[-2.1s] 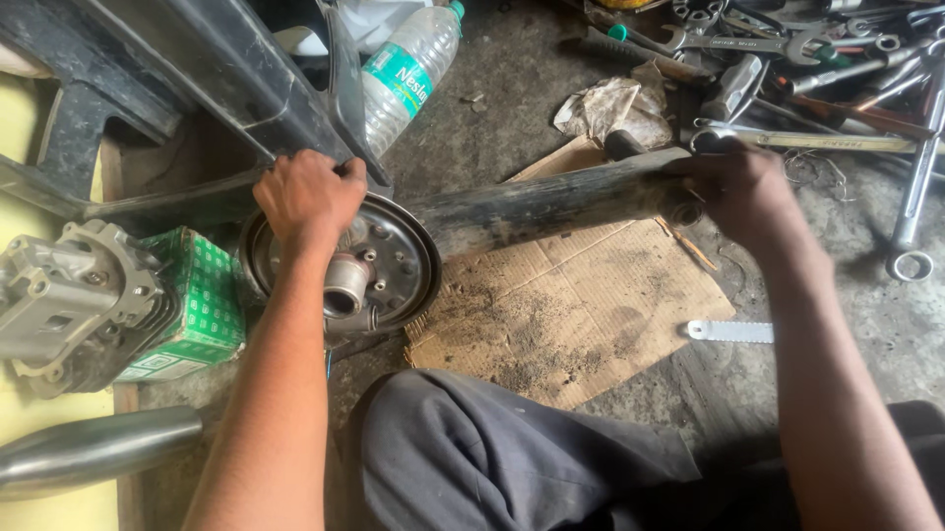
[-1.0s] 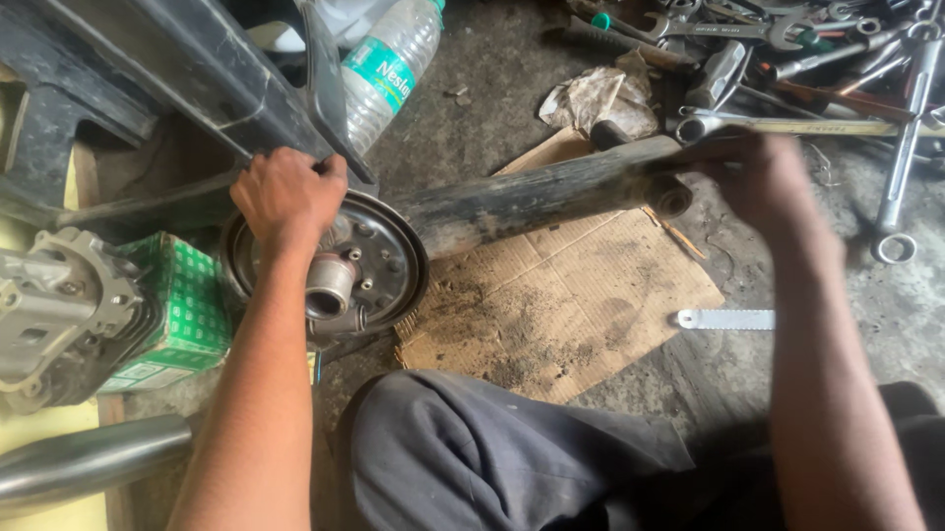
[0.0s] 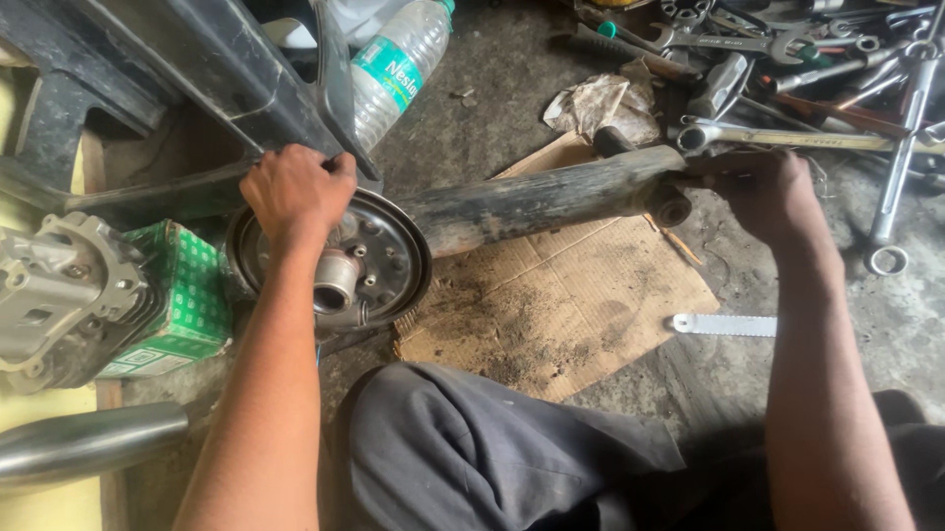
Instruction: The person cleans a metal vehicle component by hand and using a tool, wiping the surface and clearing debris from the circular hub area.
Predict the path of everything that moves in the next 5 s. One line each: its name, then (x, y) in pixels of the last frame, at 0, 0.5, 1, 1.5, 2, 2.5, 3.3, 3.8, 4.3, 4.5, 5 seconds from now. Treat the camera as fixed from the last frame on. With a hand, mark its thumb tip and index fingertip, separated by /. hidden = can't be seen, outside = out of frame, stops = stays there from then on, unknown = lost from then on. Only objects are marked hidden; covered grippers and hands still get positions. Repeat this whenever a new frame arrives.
dark strip of sandpaper: (691, 180) (699, 171) (696, 175) (684, 171) (695, 171) (695, 172) (695, 166) (691, 191) (652, 219) (653, 219) (620, 221)
right hand: (701, 166)/(688, 164) (701, 195)/(706, 168) (693, 203)/(696, 184) (697, 189)/(696, 173) (700, 189)/(699, 168) (696, 192)/(695, 173) (698, 194)/(695, 170) (678, 211)/(695, 191) (663, 206)/(669, 200) (659, 212)/(657, 211) (623, 215)/(624, 213)

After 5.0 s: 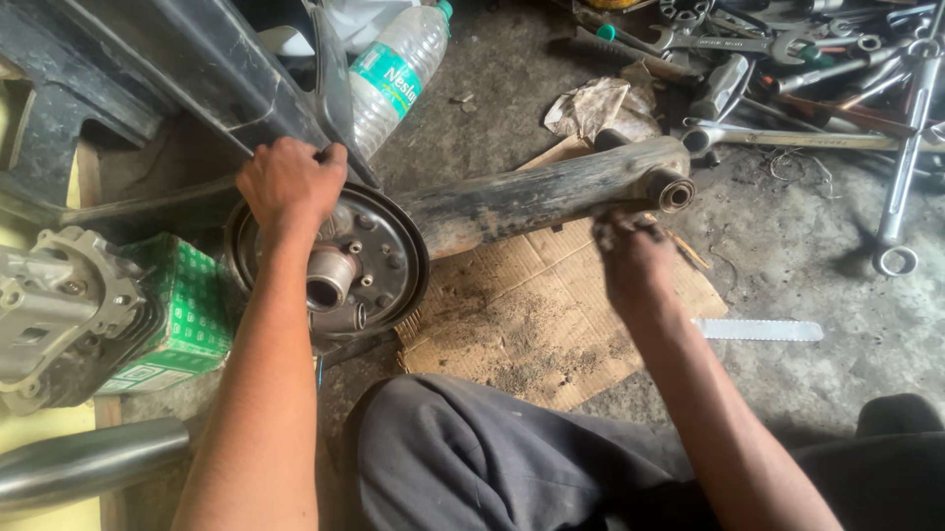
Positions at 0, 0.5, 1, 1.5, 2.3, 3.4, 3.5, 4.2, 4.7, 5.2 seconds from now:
dark strip of sandpaper: (620, 220) (621, 220) (633, 215) (663, 226) (699, 183) (649, 220) (616, 217) (625, 215) (640, 235) (598, 243)
right hand: (622, 214)/(624, 212) (627, 214)/(628, 210) (640, 214)/(634, 206) (668, 223)/(669, 210) (673, 198)/(702, 185) (640, 218)/(668, 214) (618, 223)/(638, 217) (604, 232)/(620, 218) (625, 226)/(649, 217) (587, 238)/(581, 228)

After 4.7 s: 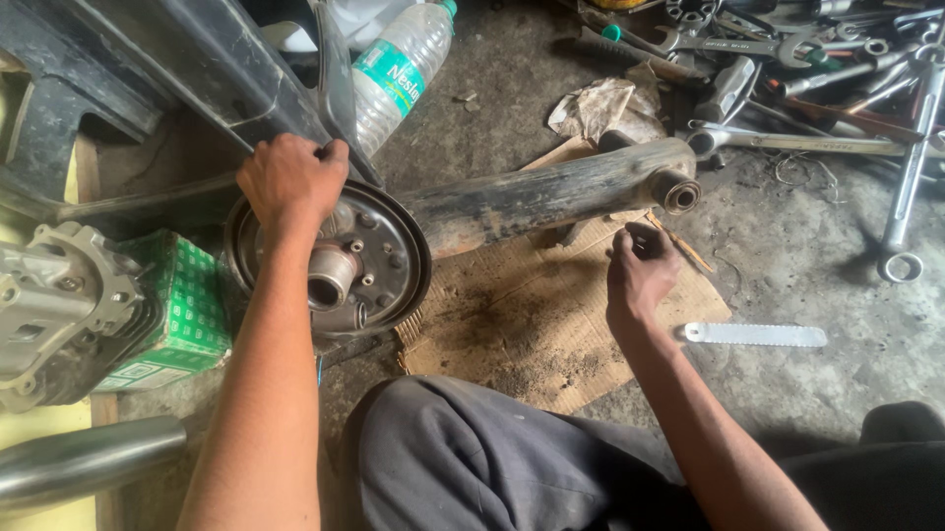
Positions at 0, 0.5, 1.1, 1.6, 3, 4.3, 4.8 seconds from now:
dark strip of sandpaper: (641, 240) (599, 248) (649, 209) (651, 207) (652, 199) (637, 196) (631, 201)
right hand: (626, 231)/(650, 222) (588, 242)/(582, 232) (649, 225)/(656, 218) (651, 208)/(670, 228) (650, 215)/(670, 208) (625, 204)/(613, 231) (625, 207)/(613, 231)

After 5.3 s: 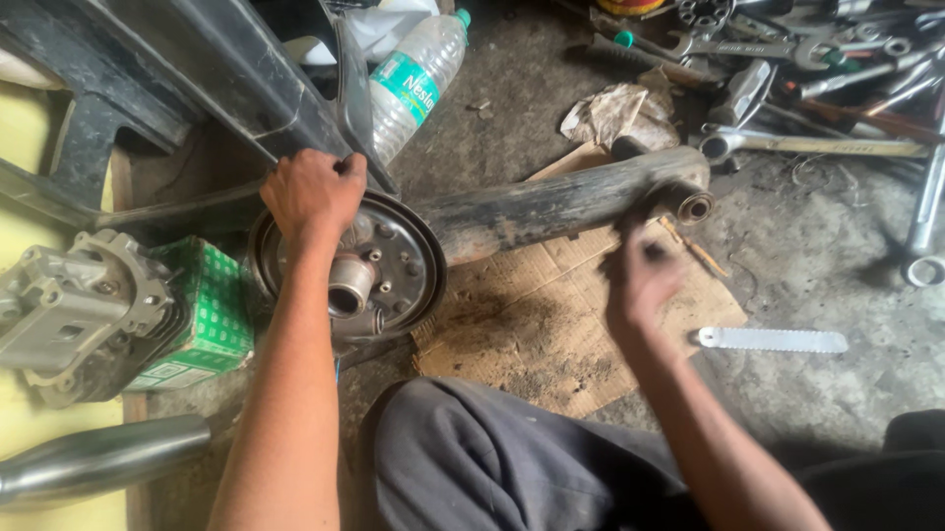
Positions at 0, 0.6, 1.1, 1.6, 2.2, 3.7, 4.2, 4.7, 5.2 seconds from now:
dark strip of sandpaper: (644, 209) (654, 201) (658, 211) (663, 208) (659, 214) (712, 270) stops
flat serrated steel blade: (772, 339) (772, 339) (772, 339) (772, 339) (772, 339) (734, 340) (735, 243) (826, 165) (727, 252)
right hand: (629, 218)/(618, 241) (640, 210)/(626, 234) (646, 225)/(635, 238) (663, 225)/(674, 239) (683, 220)/(695, 228) (733, 326)/(740, 328) (771, 227)/(746, 230) (808, 171)/(823, 137) (732, 262)/(694, 236)

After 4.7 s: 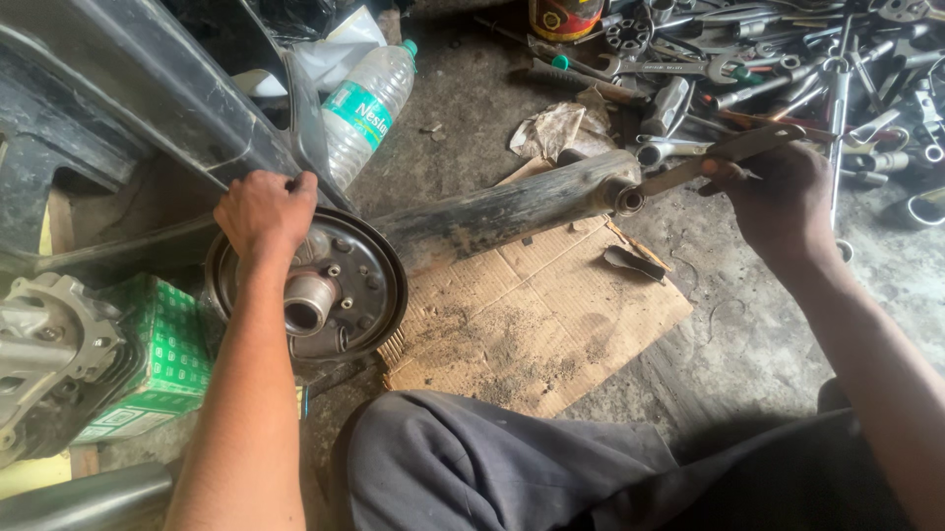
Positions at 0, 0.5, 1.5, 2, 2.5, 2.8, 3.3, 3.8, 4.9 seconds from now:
flat serrated steel blade: (718, 159) (648, 241) (650, 202) (638, 228) (640, 288) (639, 284) (635, 266) (650, 258) (643, 220)
left hand: (302, 174)/(287, 197) (304, 174)/(289, 196) (303, 175)/(288, 197) (309, 182)/(290, 207) stops
right hand: (710, 166)/(719, 136) (657, 251)/(624, 231) (667, 212)/(666, 224) (640, 233)/(640, 246) (639, 230)/(632, 236) (640, 230)/(627, 240) (632, 219)/(611, 226) (635, 203)/(619, 218) (646, 211)/(637, 216)

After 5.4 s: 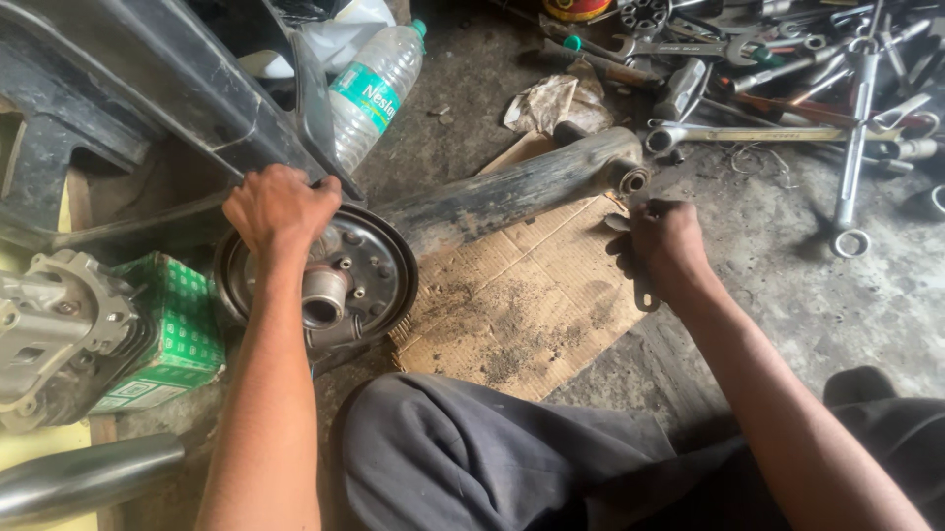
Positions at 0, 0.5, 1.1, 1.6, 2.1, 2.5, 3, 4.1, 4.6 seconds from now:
flat serrated steel blade: (644, 257) (660, 246) (637, 216) (635, 212) (664, 223) (677, 231) (693, 231) hidden (694, 285)
left hand: (329, 180)/(306, 191) (325, 178)/(303, 185) (329, 181)/(305, 182) (324, 183)/(305, 187) (326, 183)/(306, 192) (322, 183)/(301, 191) (327, 195)/(308, 211) (339, 198)/(314, 208) (330, 189)/(306, 192)
right hand: (637, 202)/(625, 224) (645, 196)/(628, 218) (633, 199)/(643, 217) (630, 197)/(627, 203) (667, 172)/(647, 191) (666, 192)/(647, 203) (661, 197)/(662, 216) (635, 229)/(642, 215) (675, 236)/(678, 256)

